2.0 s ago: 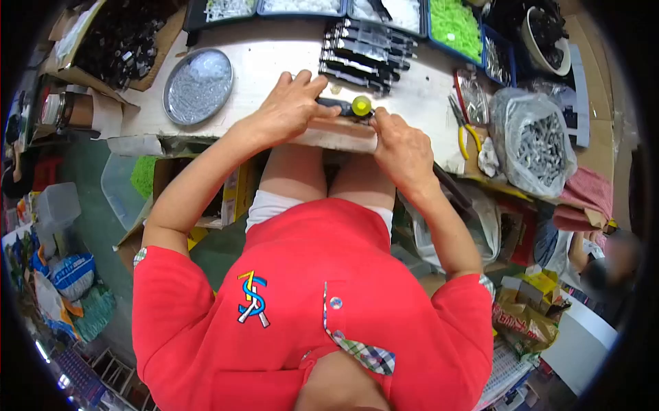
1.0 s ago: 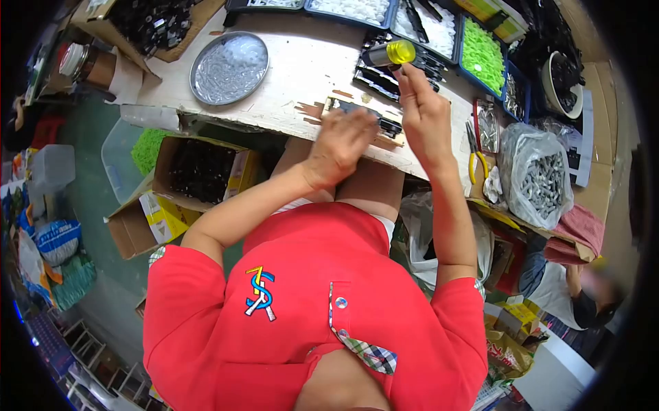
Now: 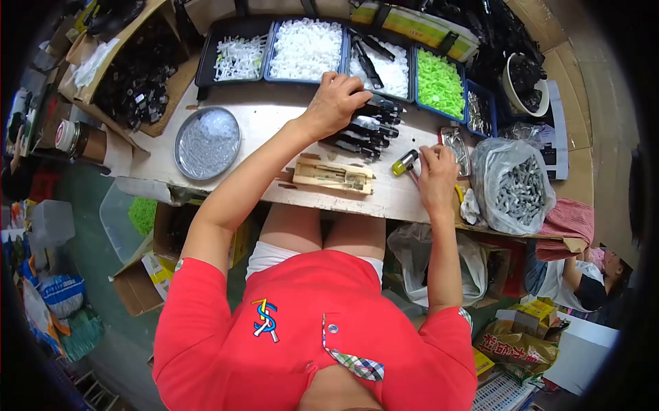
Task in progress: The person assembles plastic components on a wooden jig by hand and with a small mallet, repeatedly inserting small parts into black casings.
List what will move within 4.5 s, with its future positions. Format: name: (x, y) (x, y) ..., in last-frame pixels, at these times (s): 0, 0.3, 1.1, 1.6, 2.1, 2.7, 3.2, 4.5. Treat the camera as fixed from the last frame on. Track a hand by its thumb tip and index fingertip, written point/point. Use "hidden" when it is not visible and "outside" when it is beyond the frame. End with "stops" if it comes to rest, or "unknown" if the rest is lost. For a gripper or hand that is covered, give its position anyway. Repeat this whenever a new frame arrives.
black plastic casing body: hidden hidden hidden outside (322, 190) (290, 259) hidden (325, 177)
small black and silver clip: hidden hidden hidden hidden hidden hidden (162, 137) (310, 170)
left hand: (360, 102)/(369, 97) (354, 102)/(366, 85) (163, 124)/(155, 110) (165, 113)/(161, 105) (166, 117)/(156, 111) (169, 135)/(164, 130) (168, 140)/(162, 133) (309, 163)/(306, 164)
right hand: (423, 157)/(423, 150) (391, 70)/(385, 65) outside outside (348, 200)/(338, 194) (302, 229)/(298, 222) (314, 251)/(298, 237) (336, 175)/(335, 164)

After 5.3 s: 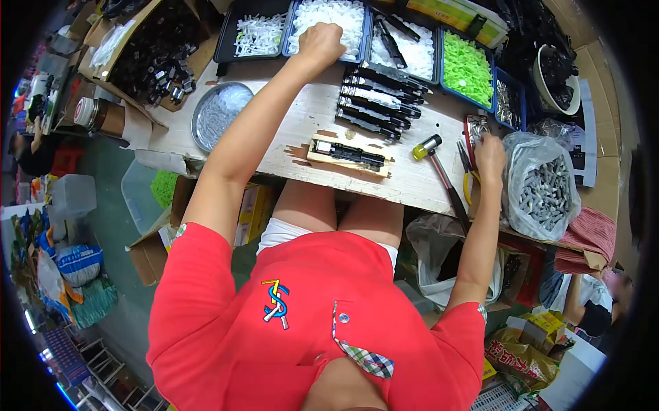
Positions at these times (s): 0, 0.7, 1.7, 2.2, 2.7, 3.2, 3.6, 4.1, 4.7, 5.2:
black plastic casing body: (348, 153) (348, 153) (348, 153) (348, 153) (348, 153) (348, 153) (332, 152) (362, 158) stops
small white plastic piece: hidden hidden (348, 137) (340, 150) (335, 146) (335, 139) (330, 146) (337, 150) (337, 150) hidden
small white plastic insert: hidden hidden hidden hidden hidden hidden hidden hidden (377, 47) (376, 124)
left hand: (341, 47)/(337, 39) (317, 21)/(322, 32) (343, 136)/(357, 134) (340, 156)/(346, 140) (336, 151)/(340, 135) (331, 146)/(332, 132) (330, 147)/(331, 135) (363, 88)/(364, 83) (389, 41)/(389, 39) (371, 123)/(373, 118)
right hand: (483, 141)/(484, 140) (489, 135)/(489, 130) (351, 153)/(348, 147) (352, 144)/(350, 141) (347, 143)/(346, 138) (346, 143)/(348, 142) (342, 147)/(341, 145) (490, 142)/(489, 137) (486, 145)/(483, 140) (438, 138)/(436, 130)

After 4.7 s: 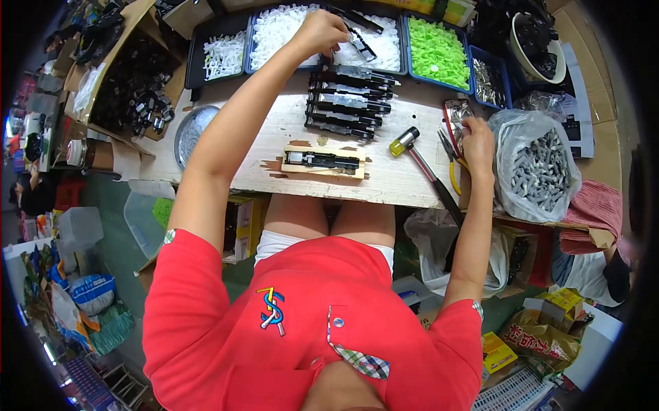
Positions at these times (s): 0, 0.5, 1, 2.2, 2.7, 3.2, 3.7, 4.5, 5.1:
black plastic casing body: (323, 160) (323, 160) (323, 160) (309, 159) (341, 164) (335, 165) stops
small white plastic insert: (336, 47) (336, 128) (325, 158) (309, 159) hidden hidden hidden hidden hidden
small green plastic piece: hidden hidden hidden hidden hidden hidden hidden (338, 166) (322, 168)
small metal spring: hidden hidden hidden hidden hidden hidden hidden (345, 155) (327, 171)
left hand: (346, 39)/(347, 37) (329, 128)/(332, 123) (321, 175)/(320, 167) (311, 167)/(311, 153) (330, 155)/(331, 146) (433, 69)/(430, 62) (447, 50)/(445, 50) (329, 168)/(345, 160) (316, 172)/(331, 166)
right hand: (469, 129)/(466, 124) (405, 132)/(401, 124) (329, 155)/(326, 149) (326, 167)/(319, 160) (429, 131)/(427, 125) (459, 115)/(463, 114) (474, 125)/(471, 121) (349, 152)/(351, 153) (329, 163)/(328, 162)

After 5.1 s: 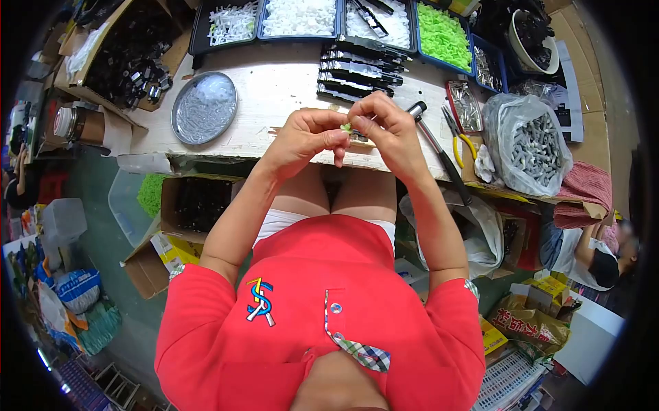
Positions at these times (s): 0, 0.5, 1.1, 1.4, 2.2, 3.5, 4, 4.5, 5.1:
black plastic casing body: (357, 137) (357, 137) (357, 137) (333, 126) (343, 127) (340, 127) (331, 127) stops
small green plastic piece: (346, 127) (341, 116) (327, 118) (332, 125) stops
small metal spring: (353, 129) (347, 119) (339, 120) hidden hidden hidden hidden hidden hidden
left hand: (342, 129)/(356, 125) (331, 119)/(345, 110) (320, 120)/(322, 111) (326, 131)/(326, 126) (333, 132)/(333, 118) (320, 124)/(326, 117) (300, 90)/(298, 79) (242, 26)/(243, 18) (201, 9)/(203, 7)
right hand: (356, 121)/(354, 120) (351, 123)/(350, 113) (355, 124)/(356, 122) (343, 126)/(342, 124) (397, 113)/(399, 110) (549, 156)/(549, 151) (533, 154)/(537, 152) (534, 149)/(538, 148) (544, 148)/(546, 149)

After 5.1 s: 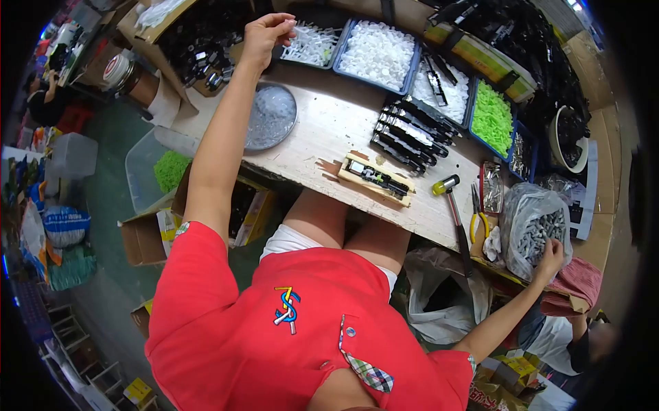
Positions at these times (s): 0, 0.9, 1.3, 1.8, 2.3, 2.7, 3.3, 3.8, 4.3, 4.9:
black plastic casing body: (378, 179) (378, 179) (378, 179) (378, 179) (378, 179) (388, 183) (388, 184) (388, 183) (389, 184) (397, 188)
black plastic casing cover: (435, 81) (435, 81) (435, 81) (435, 81) (435, 81) (435, 81) (435, 81) (435, 81) (431, 66) (423, 168)
grey plastic cylinder: hidden (488, 187) (378, 168) (375, 171) (397, 181) stops
white plastic plunger rod: (295, 24) (307, 94) (315, 136) (362, 164) (377, 171) (385, 177) (384, 179) (384, 179) hidden hidden
left hand: (292, 20)/(294, 18) (258, 109)/(258, 105) (308, 139)/(311, 133) (353, 167)/(360, 162) (364, 177)/(370, 162) (376, 183)/(380, 170) (376, 183)/(380, 178) (376, 182)/(376, 182) (378, 181)/(377, 181) (397, 180)/(408, 153)
right hand: (549, 240)/(551, 241) (486, 199)/(489, 188) (379, 182)/(379, 173) (382, 183)/(384, 174) (409, 195)/(410, 184) (408, 195)/(410, 183) (404, 195)/(403, 186) (413, 200)/(402, 188) (434, 79)/(442, 77) (425, 183)/(428, 163)

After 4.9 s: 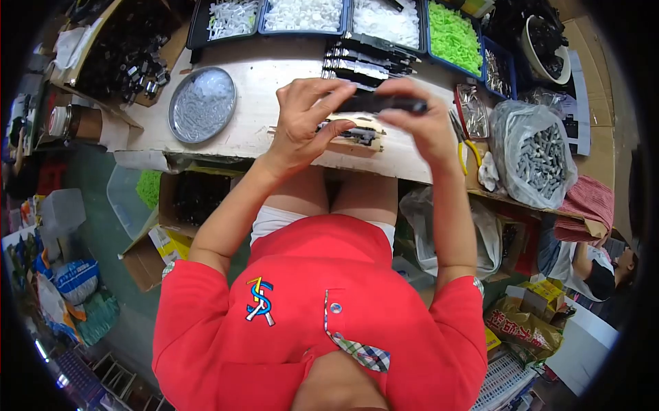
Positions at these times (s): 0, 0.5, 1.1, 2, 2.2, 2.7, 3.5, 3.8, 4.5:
small yellow-faced mallet: (430, 137) (430, 137) (430, 136) (382, 137) (371, 148) (360, 104) (378, 107) (437, 142) (446, 136)
black plastic casing body: (352, 134) (349, 137) (348, 136) (347, 135) (345, 133) (337, 132) (344, 132) (376, 82) (373, 37)
black plastic casing cover: (381, 104) (347, 131) (346, 128) (344, 128) (341, 127) (335, 127) (342, 128) (374, 77) (373, 33)
left hand: (350, 124)/(353, 91) (321, 133)/(332, 121) (323, 136)/(332, 122) (304, 132)/(339, 131) (311, 133)/(335, 130) (308, 131)/(320, 102) (320, 135)/(333, 124) (353, 90)/(365, 78) (291, 55)/(294, 37)
right hand: (384, 119)/(381, 96) (413, 134)/(418, 120) (435, 146)/(437, 133) (393, 149)/(391, 135) (383, 155)/(384, 145) (365, 125)/(363, 117) (387, 118)/(385, 107) (438, 148)/(440, 138) outside

